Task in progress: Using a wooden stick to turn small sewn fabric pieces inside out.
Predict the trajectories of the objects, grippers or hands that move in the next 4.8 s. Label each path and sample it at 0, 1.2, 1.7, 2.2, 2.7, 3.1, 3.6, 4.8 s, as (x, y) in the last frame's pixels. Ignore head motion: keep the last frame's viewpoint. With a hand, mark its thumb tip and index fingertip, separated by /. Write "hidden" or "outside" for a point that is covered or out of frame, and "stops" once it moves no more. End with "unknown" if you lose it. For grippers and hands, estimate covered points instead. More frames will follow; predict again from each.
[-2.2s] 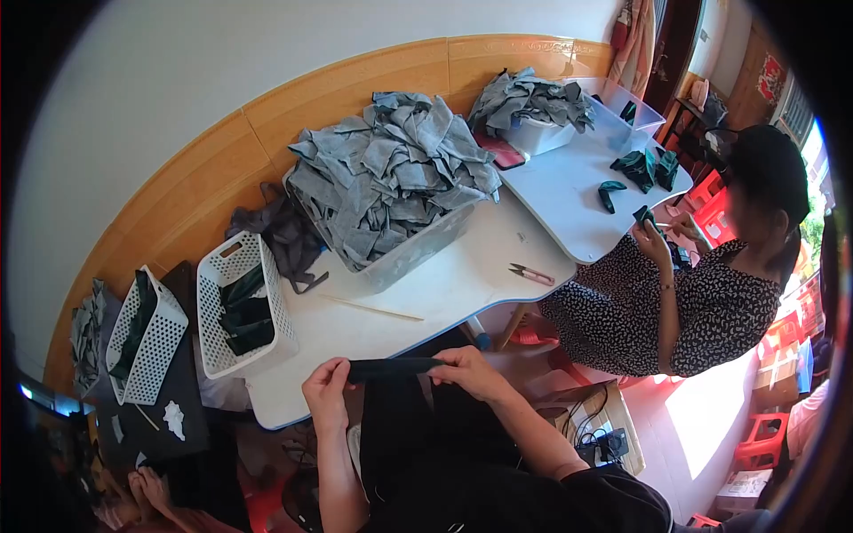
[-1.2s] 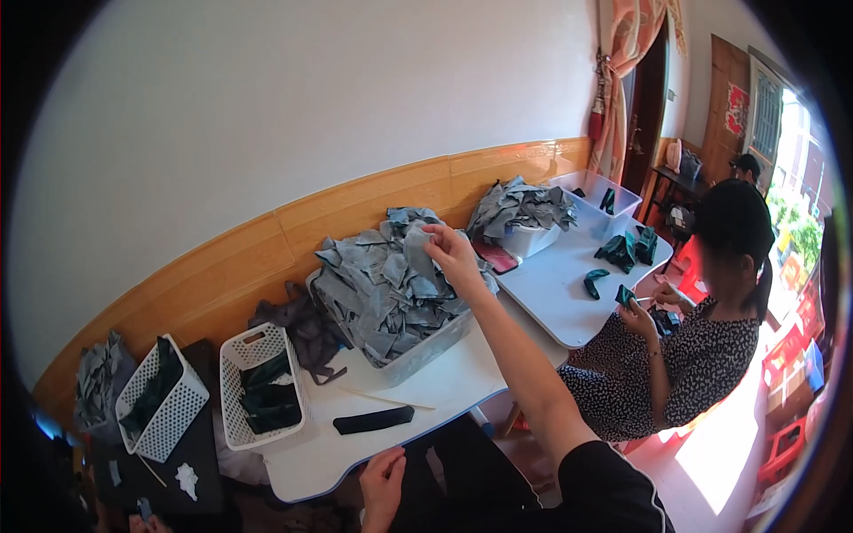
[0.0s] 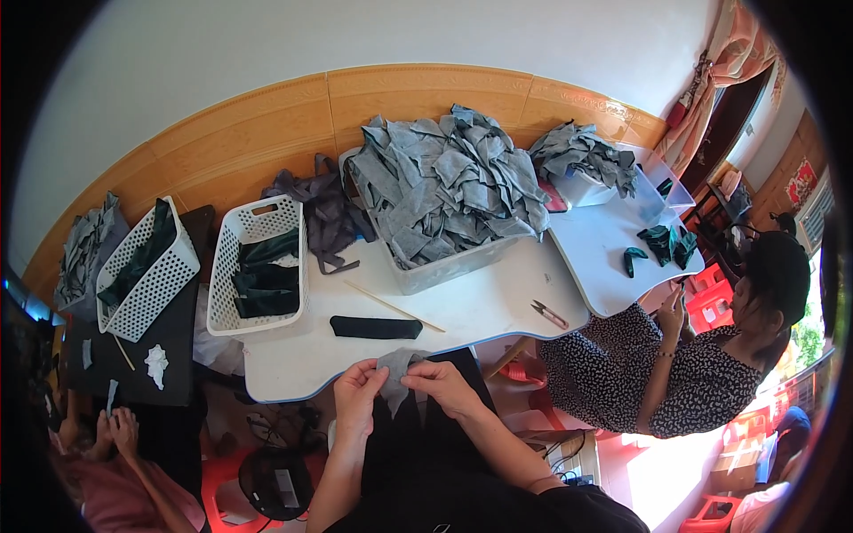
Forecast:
gray and green fabric piece: (396, 376) (400, 374) (394, 375) (399, 382) (403, 374) (395, 400) (388, 403) (405, 379)
left hand: (379, 385)/(375, 376) (389, 392)/(393, 389) (403, 397)/(407, 393) (404, 399)/(410, 396) (392, 387)/(391, 391) (395, 391)/(394, 397) (373, 402)/(371, 388) (392, 408)/(385, 389)
right hand: (399, 394)/(398, 395) (409, 389)/(402, 383) (404, 393)/(397, 382) (407, 397)/(400, 384) (402, 391)/(400, 379) (397, 404)/(399, 410) (415, 388)/(381, 404) (431, 360)/(420, 340)

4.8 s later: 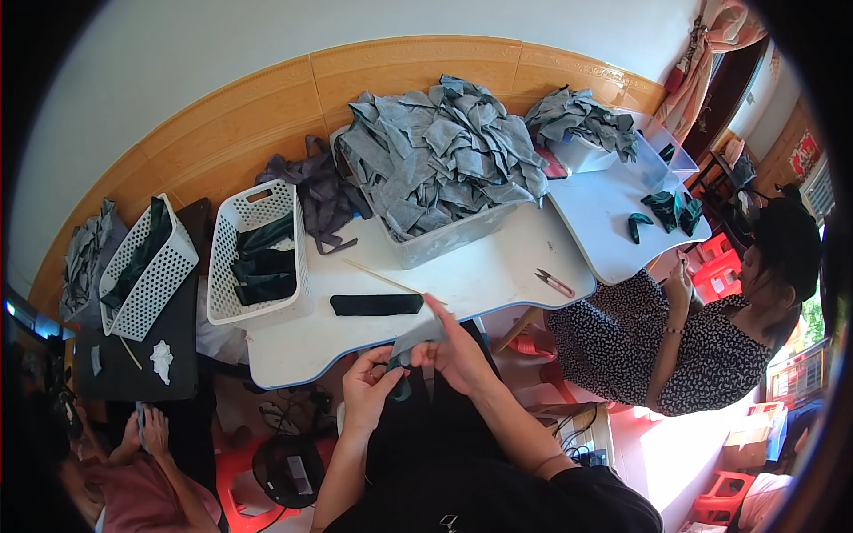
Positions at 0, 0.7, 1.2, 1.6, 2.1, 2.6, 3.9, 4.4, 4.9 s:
gray and green fabric piece: (407, 354) (407, 359) (407, 360) (402, 369) (398, 364) (416, 364) (419, 365) stops
left hand: (395, 385)/(388, 366) (398, 383)/(400, 378) (392, 380)/(398, 378) (392, 381)/(397, 381) (404, 392)/(407, 393) (403, 377)/(411, 378) (403, 362)/(415, 371) (422, 376)/(429, 383) (416, 370)/(424, 375)
right hand: (431, 332)/(420, 313) (409, 379)/(415, 368) (412, 376)/(414, 366) (402, 385)/(407, 376) (410, 381)/(409, 374) (412, 376)/(412, 369) (424, 375)/(419, 364) (427, 373)/(424, 357) (425, 377)/(418, 365)

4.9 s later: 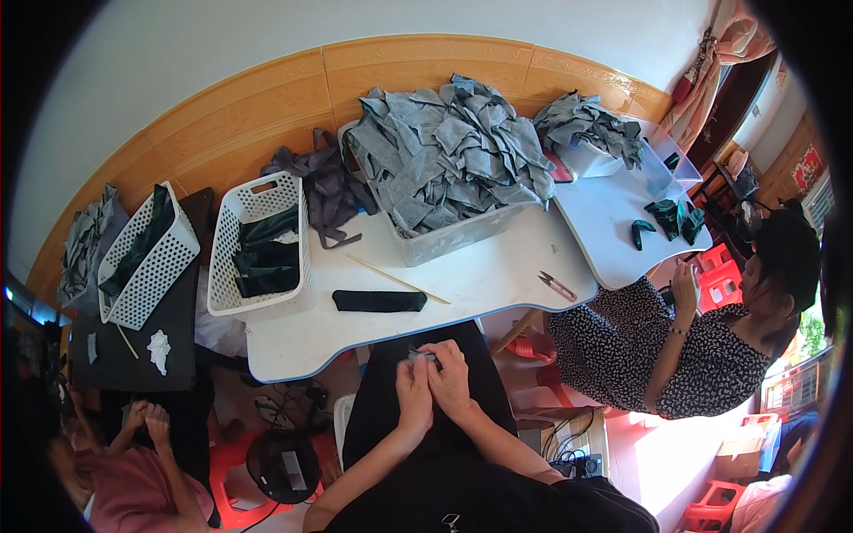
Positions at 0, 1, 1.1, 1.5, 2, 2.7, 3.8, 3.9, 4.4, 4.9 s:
gray and green fabric piece: (422, 357) (418, 378) (420, 376) (407, 376) (392, 365) (378, 276) stops
gray and green fabric piece: hidden hidden hidden hidden hidden hidden (410, 309) (401, 320) (424, 337) (409, 331)
left hand: (416, 367)/(423, 372) (418, 373)/(415, 374) (410, 373)/(414, 363) (383, 384)/(382, 375) (345, 362)/(344, 356) (376, 406)/(373, 390) (378, 325)/(390, 315) (378, 332)/(388, 328) (383, 345)/(387, 337) (395, 344)/(395, 338)
right hand: (425, 374)/(418, 362) (427, 388)/(420, 401) (441, 380)/(419, 395) (436, 383)/(404, 393) (432, 392)/(434, 386) (517, 110)/(515, 106) (457, 325)/(442, 331) (447, 337)/(444, 329) (425, 346)/(418, 342) (418, 358)/(416, 359)

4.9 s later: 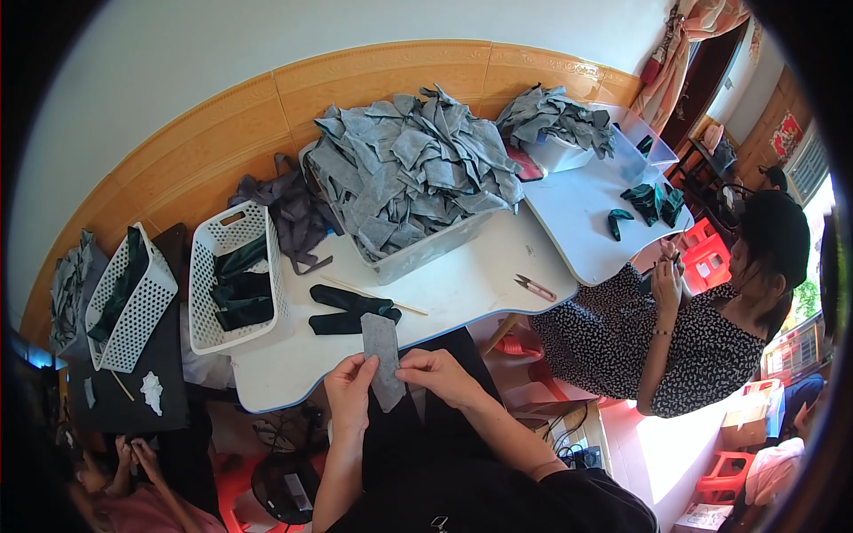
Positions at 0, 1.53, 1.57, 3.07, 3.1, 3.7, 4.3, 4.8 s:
gray and green fabric piece: (382, 361) (396, 360) (399, 369) (434, 379) (435, 380) (408, 396) (388, 393) (400, 382)
left hand: (370, 375)/(370, 368) (381, 377)/(386, 378) (380, 377)/(385, 377) (431, 391)/(434, 385) (430, 391)/(432, 385) (406, 383)/(405, 384) (370, 394)/(366, 381) (346, 393)/(343, 384)
right hand: (393, 388)/(392, 388) (398, 373)/(399, 365) (398, 372)/(400, 363) (432, 387)/(428, 371) (432, 386)/(429, 370) (408, 406)/(404, 409) (438, 389)/(410, 396) (435, 389)/(423, 364)

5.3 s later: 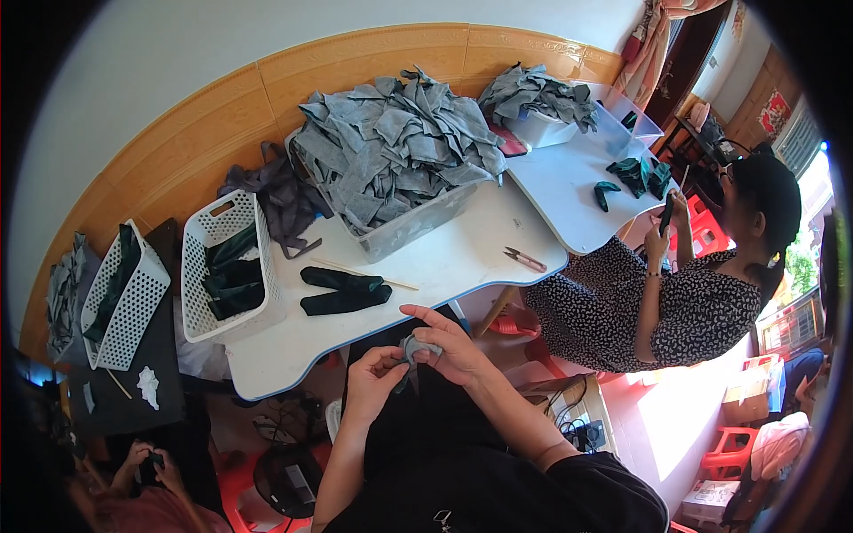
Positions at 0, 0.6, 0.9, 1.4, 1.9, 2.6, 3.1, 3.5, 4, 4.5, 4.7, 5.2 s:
gray and green fabric piece: (412, 353) (398, 345) (394, 343) (388, 353) (387, 365) (392, 361) (405, 363) (415, 354) (410, 323) (408, 353) (404, 371) (397, 423)
left hand: (399, 380)/(397, 369) (389, 372)/(389, 368) (391, 375)/(391, 372) (399, 383)/(402, 381) (384, 381)/(389, 376) (387, 364)/(396, 367) (393, 369)/(406, 376) (408, 370)/(416, 377) (402, 346)/(397, 342) (394, 369)/(391, 367) (389, 390)/(386, 388) (399, 412)/(401, 413)
right hand: (413, 349)/(396, 325) (391, 377)/(400, 367) (392, 375)/(402, 365) (411, 371)/(402, 359) (401, 386)/(393, 376) (401, 379)/(396, 366) (411, 378)/(401, 362) (418, 370)/(406, 349) (410, 344)/(408, 331) (410, 370)/(405, 360) (403, 389)/(396, 383) (404, 432)/(409, 436)

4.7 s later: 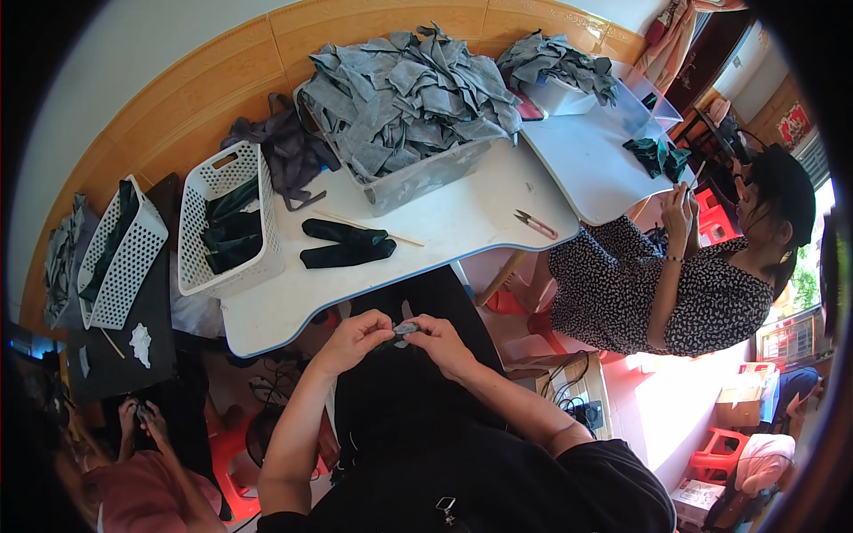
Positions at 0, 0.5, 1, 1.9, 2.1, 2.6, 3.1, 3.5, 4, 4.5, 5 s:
gray and green fabric piece: (404, 329) (393, 384) (399, 320) (417, 318) (415, 321) (422, 322) (387, 325) (393, 321) (344, 231) stops
left hand: (386, 348)/(383, 347) (395, 373)/(397, 373) (400, 346)/(397, 320) (407, 326)/(413, 321) (406, 327)/(408, 324) (402, 328)/(405, 312) (354, 320)/(355, 315) (363, 319)/(363, 310) (340, 311)/(342, 302) (368, 313)/(367, 301) (383, 317)/(385, 303)
right hand: (401, 348)/(394, 342) (399, 393)/(404, 399) (430, 319)/(421, 336) (434, 313)/(429, 329) (430, 318)/(425, 330) (435, 317)/(437, 335) (439, 323)/(411, 324) (410, 343)/(406, 330) (454, 156)/(453, 144) (476, 30)/(476, 31) outside/(455, 3)

